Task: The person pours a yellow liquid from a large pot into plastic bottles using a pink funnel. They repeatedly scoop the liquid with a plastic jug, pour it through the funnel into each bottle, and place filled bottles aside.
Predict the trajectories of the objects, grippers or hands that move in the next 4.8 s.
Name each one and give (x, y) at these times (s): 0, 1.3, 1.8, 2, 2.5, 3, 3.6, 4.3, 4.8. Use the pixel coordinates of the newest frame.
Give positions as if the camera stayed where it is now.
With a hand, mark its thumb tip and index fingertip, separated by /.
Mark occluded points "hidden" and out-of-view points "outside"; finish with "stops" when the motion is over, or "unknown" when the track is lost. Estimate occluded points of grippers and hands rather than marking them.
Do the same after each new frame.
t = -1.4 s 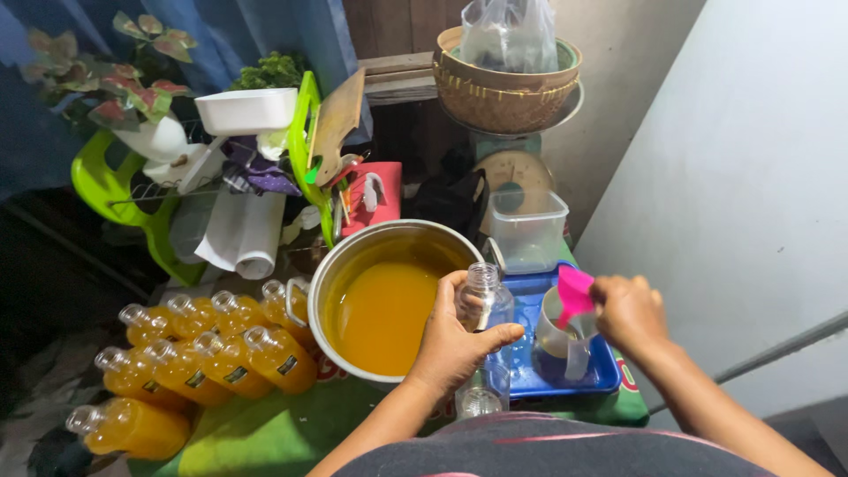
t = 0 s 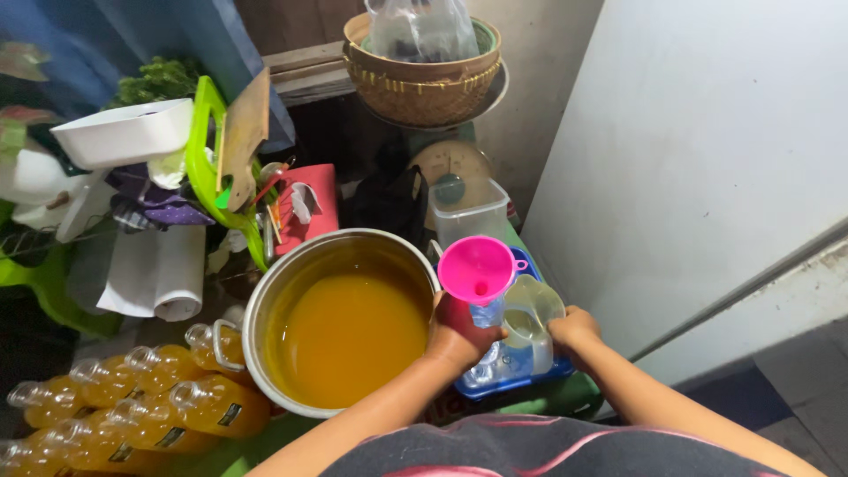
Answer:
translucent plastic jug: (531, 318) (577, 294) (627, 225) (555, 172) (351, 270) (339, 328) (323, 337) (325, 338) (335, 343)
left hand: (505, 331)/(480, 287) (510, 335)/(474, 280) (478, 348)/(460, 306) (511, 306)/(484, 279) (343, 318)/(349, 322) (340, 361)/(343, 356) (333, 370)/(338, 359) (332, 374)/(342, 357) (338, 368)/(345, 358)
right hand: (550, 325)/(549, 318) (608, 314)/(603, 305) (665, 256)/(662, 239) (598, 218)/(599, 187) (385, 297)/(385, 298) (398, 382)/(402, 378) (390, 405)/(399, 383) stops

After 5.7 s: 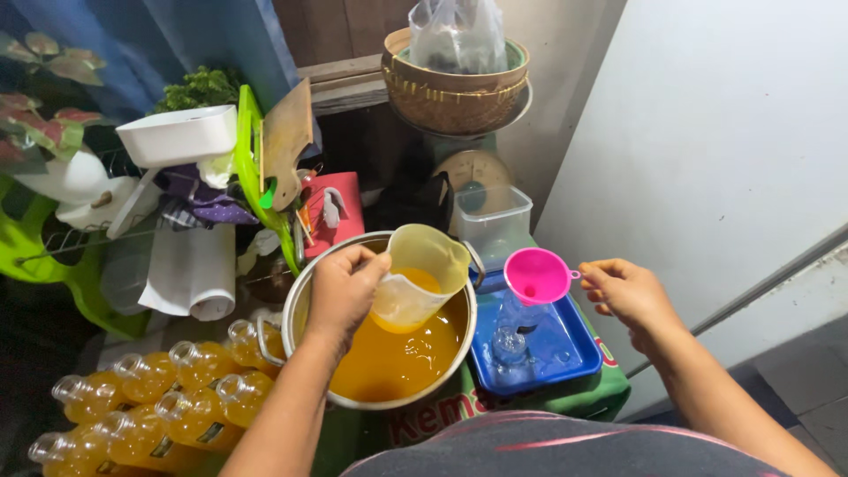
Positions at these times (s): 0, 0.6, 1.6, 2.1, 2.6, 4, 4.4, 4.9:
translucent plastic jug: (419, 277) (464, 252) (479, 246) (484, 245) stops
left hand: (386, 259)/(386, 274) (447, 217)/(441, 229) (482, 207)/(467, 210) (494, 205)/(475, 207) (496, 204)/(476, 208) (487, 203)/(480, 202) stops

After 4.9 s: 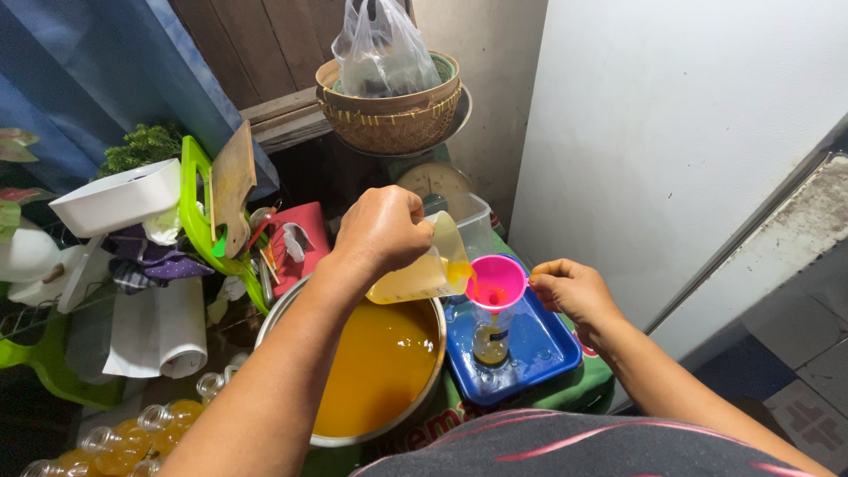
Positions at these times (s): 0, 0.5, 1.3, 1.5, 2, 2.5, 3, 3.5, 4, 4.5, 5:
translucent plastic jug: (424, 266) (427, 267) (429, 270) (431, 270) (433, 273) (435, 273) (437, 273) (438, 273) stops
left hand: (421, 228)/(417, 227) (422, 229)/(418, 229) (422, 233)/(420, 233) (422, 234)/(420, 236) (428, 236)/(426, 238) (430, 236)/(427, 241) (434, 237)/(431, 239) (436, 236)/(433, 238) (439, 237)/(438, 239) stops

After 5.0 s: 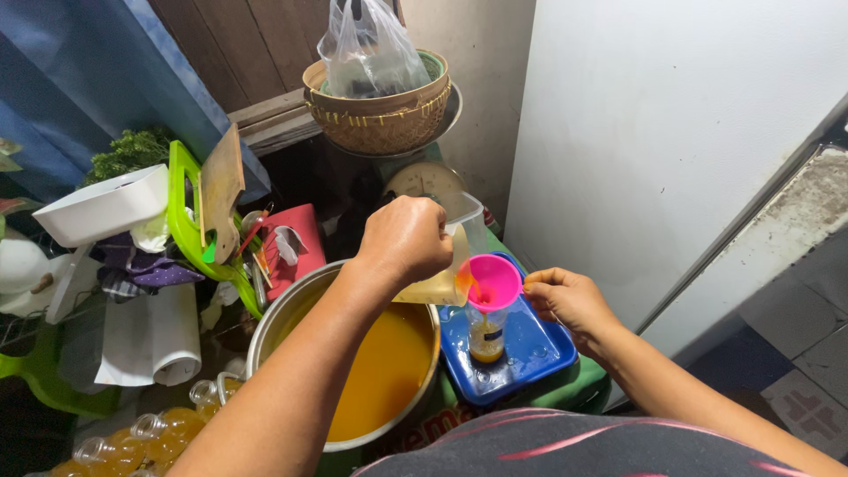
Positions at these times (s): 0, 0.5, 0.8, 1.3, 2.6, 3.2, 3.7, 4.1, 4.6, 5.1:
translucent plastic jug: (436, 276) (436, 277) (438, 278) (442, 277) (402, 240) (359, 281) (302, 341) (326, 349) (351, 360) (354, 325)
left hand: (436, 237)/(436, 240) (439, 238)/(436, 240) (441, 237)/(437, 239) (445, 238)/(442, 240) (460, 259)/(459, 260) (330, 268)/(322, 278) (324, 352)/(324, 355) (345, 378)/(349, 376) (355, 360)/(355, 363) (328, 313)/(332, 325)
right hand: (529, 286)/(526, 284) (527, 286)/(523, 283) (527, 285)/(523, 283) (526, 285)/(522, 282) (526, 282)/(523, 280) (439, 342)/(438, 329) (378, 420)/(387, 407) (384, 411)/(392, 402) (385, 406)/(393, 396) (394, 362)/(392, 358)

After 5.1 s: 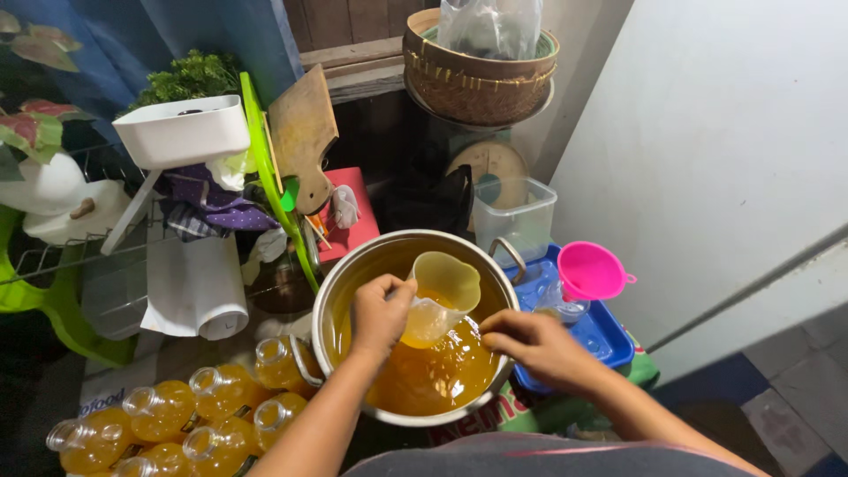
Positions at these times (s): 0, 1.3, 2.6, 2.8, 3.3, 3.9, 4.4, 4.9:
pink funnel: (591, 272) (566, 283) stops
translucent plastic jug: (436, 298) (509, 251) (553, 237) stops
left hand: (411, 282)/(410, 296) (506, 213)/(484, 221) (570, 198)/(541, 200) (574, 198)/(547, 200) (573, 199)/(546, 200) (575, 198)/(548, 201) (576, 197)/(550, 199) (579, 196)/(554, 197)
right hand: (487, 340)/(479, 337) (607, 281)/(597, 280) stops

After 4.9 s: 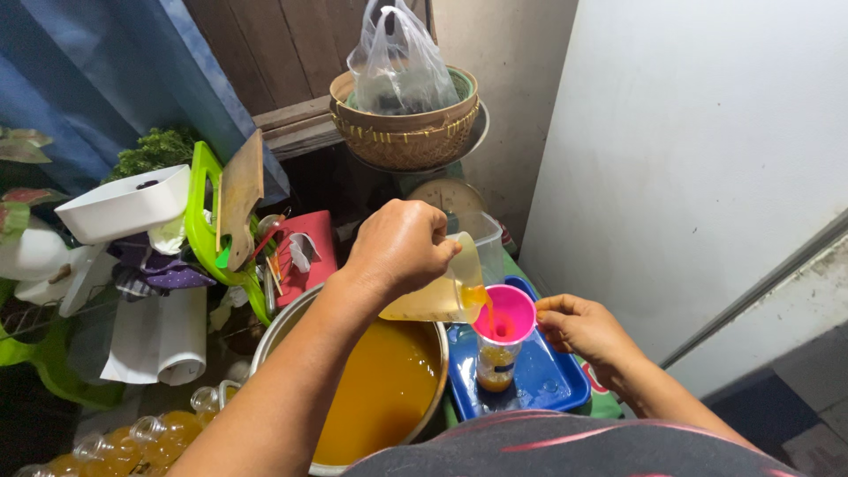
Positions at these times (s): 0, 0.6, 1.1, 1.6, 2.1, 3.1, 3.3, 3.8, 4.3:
translucent plastic jug: (439, 288) (440, 288) (440, 289) (440, 287) (442, 291) (451, 295) (452, 296) (458, 297) (461, 295)
left hand: (455, 247)/(434, 249) (456, 247)/(437, 249) (456, 248)/(437, 248) (456, 246)/(438, 247) (458, 249)/(441, 249) (468, 251)/(452, 254) (471, 252)/(455, 254) (474, 257)/(462, 253) (476, 258)/(464, 253)

